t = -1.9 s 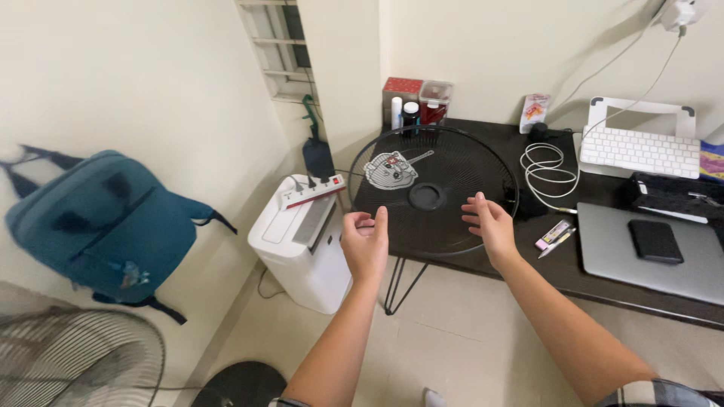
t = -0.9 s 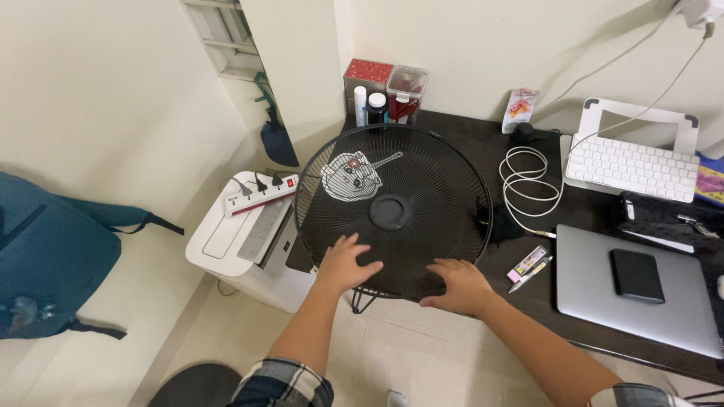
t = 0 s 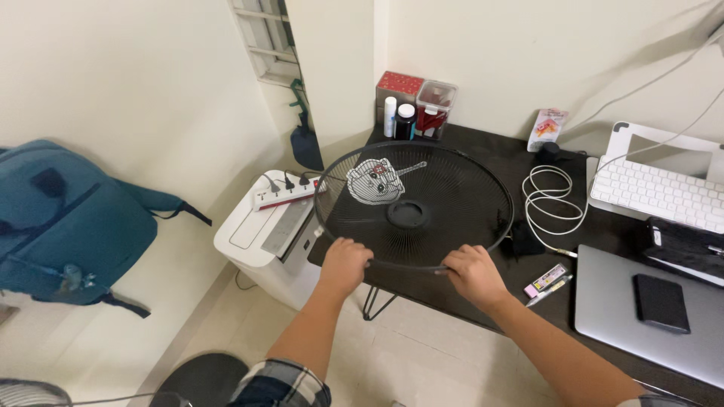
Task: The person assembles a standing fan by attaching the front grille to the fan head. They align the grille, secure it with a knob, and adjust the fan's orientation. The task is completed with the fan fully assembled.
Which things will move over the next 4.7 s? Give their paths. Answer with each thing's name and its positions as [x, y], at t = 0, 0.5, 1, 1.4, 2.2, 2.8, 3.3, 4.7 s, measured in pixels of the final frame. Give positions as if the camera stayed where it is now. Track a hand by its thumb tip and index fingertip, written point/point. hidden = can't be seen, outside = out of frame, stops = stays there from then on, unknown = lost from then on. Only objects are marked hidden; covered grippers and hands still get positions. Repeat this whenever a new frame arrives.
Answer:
black wire front fan grille: [408, 211] [376, 227] [291, 292] [196, 395] outside outside outside outside
left hand: [366, 263]/[368, 262] [325, 260]/[317, 257] [203, 331]/[195, 308] outside outside outside outside outside
right hand: [445, 272]/[445, 269] [417, 270]/[425, 263] [328, 269]/[338, 259] [211, 288]/[230, 281] [76, 347]/[99, 348] [29, 361]/[65, 363] outside outside

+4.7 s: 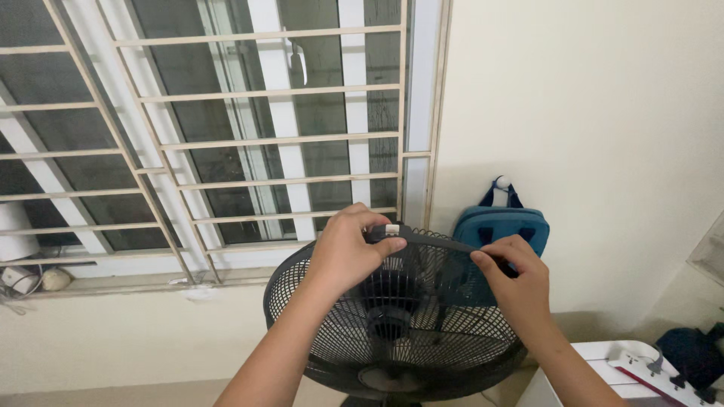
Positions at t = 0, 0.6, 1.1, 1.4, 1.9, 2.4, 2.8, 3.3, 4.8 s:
black wire front fan grille: [391, 353] [393, 359] [392, 358] [393, 359] [394, 358] [394, 361] [391, 375] outside outside
left hand: [405, 243]/[387, 225] [402, 244]/[386, 226] [403, 246]/[387, 231] [403, 248]/[388, 233] [402, 247]/[388, 232] [400, 256]/[383, 236] [407, 297]/[389, 268] [385, 316]/[368, 304] outside
right hand: [476, 255]/[482, 253] [475, 255]/[480, 253] [475, 257]/[479, 255] [474, 258]/[479, 256] [476, 260]/[481, 251] [482, 266]/[486, 267] [448, 305]/[459, 306] [436, 310]/[449, 320] [428, 395]/[442, 387]

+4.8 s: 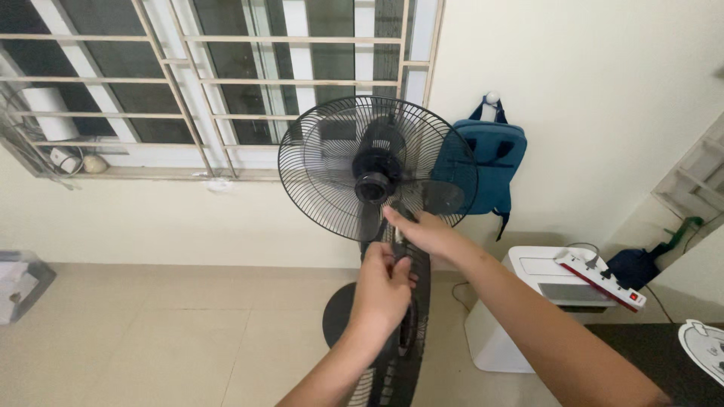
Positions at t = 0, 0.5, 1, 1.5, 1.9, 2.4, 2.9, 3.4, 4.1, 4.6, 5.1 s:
black wire front fan grille: [400, 333] [456, 367] [434, 320] [432, 328] [424, 315] [402, 305] [413, 327] [393, 310] [386, 304] [379, 305] [395, 320]
left hand: [406, 261]/[401, 258] [484, 280]/[459, 269] [421, 227]/[406, 211] [388, 223]/[390, 217] [407, 213]/[406, 208] [371, 211]/[360, 204] [393, 222]/[384, 214] [362, 197]/[347, 182] [386, 189]/[369, 178] [354, 182]/[352, 174] [393, 197]/[390, 190]
right hand: [386, 213]/[401, 227] [436, 243]/[426, 232] [451, 245]/[431, 214] [462, 238]/[439, 215] [446, 221]/[462, 213] [476, 220]/[490, 217] [437, 236]/[445, 202] [477, 199]/[478, 187] [415, 191]/[419, 184] [449, 194]/[453, 188] [426, 207]/[425, 196]

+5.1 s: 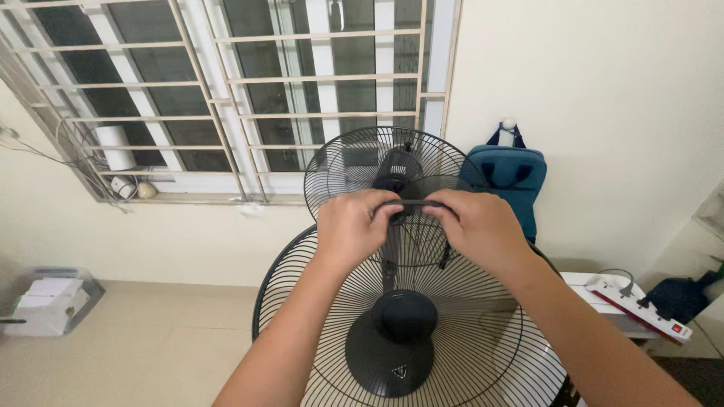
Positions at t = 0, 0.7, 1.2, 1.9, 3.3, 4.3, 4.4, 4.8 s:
black wire front fan grille: [404, 317] [397, 314] [393, 315] [377, 299] [377, 286] [377, 285] [374, 283] [380, 298]
left hand: [400, 203]/[397, 198] [344, 219]/[340, 213] [349, 228]/[344, 220] [381, 236]/[382, 228] [338, 218]/[336, 205] [355, 228]/[366, 208] [358, 219]/[367, 203] [328, 209]/[328, 201]
right hand: [430, 213]/[430, 204] [469, 226]/[470, 220] [478, 242]/[477, 234] [394, 237]/[392, 226] [427, 209]/[431, 203] [392, 219]/[393, 199] [390, 213]/[390, 203] [418, 203]/[421, 195]

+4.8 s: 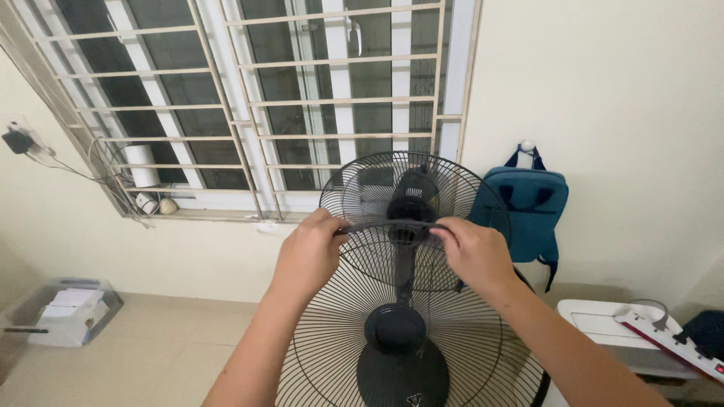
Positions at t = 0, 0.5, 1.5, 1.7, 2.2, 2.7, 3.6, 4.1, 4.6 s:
black wire front fan grille: [395, 329] [394, 329] [390, 333] [386, 335] [402, 331] [409, 338] [405, 325] [383, 325] [376, 331]
left hand: [345, 236]/[345, 228] [352, 228]/[349, 223] [354, 237]/[353, 229] [371, 246]/[374, 237] [334, 266]/[328, 258] [337, 255]/[335, 254] [304, 272]/[309, 269] [300, 251]/[297, 260] [315, 226]/[304, 239]
right hand: [436, 232]/[439, 224] [447, 230]/[452, 225] [449, 244]/[452, 221] [421, 246]/[424, 239] [438, 246]/[440, 234] [447, 240]/[451, 231] [472, 228]/[477, 220] [448, 238]/[460, 215] outside/[347, 396]

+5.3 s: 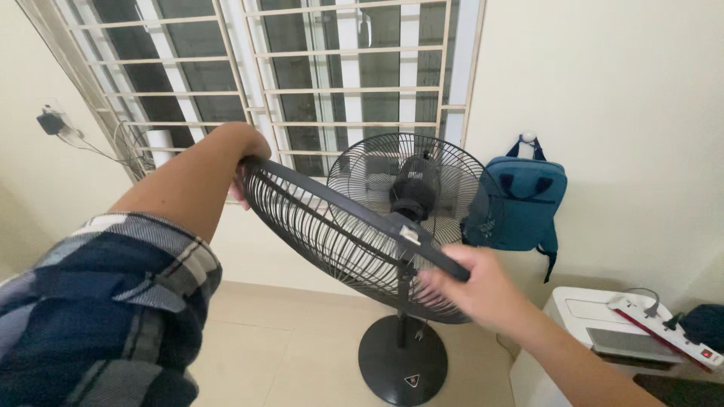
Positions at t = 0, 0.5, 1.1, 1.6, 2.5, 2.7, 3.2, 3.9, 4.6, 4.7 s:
black wire front fan grille: [351, 251] [382, 277] [391, 269] [392, 254] [399, 213] [401, 213] [401, 199] [397, 189] stops
left hand: [258, 178]/[254, 193] [285, 190]/[273, 195] [390, 159]/[386, 158] [393, 168]/[382, 157] [406, 138]/[399, 128] [407, 136]/[396, 128] [402, 130]/[394, 126] stops
right hand: [420, 278]/[425, 279] [425, 187]/[437, 197] [413, 184]/[428, 195] [414, 175]/[428, 186] [424, 145]/[433, 148] [423, 142]/[432, 146] [425, 136]/[437, 135] stops

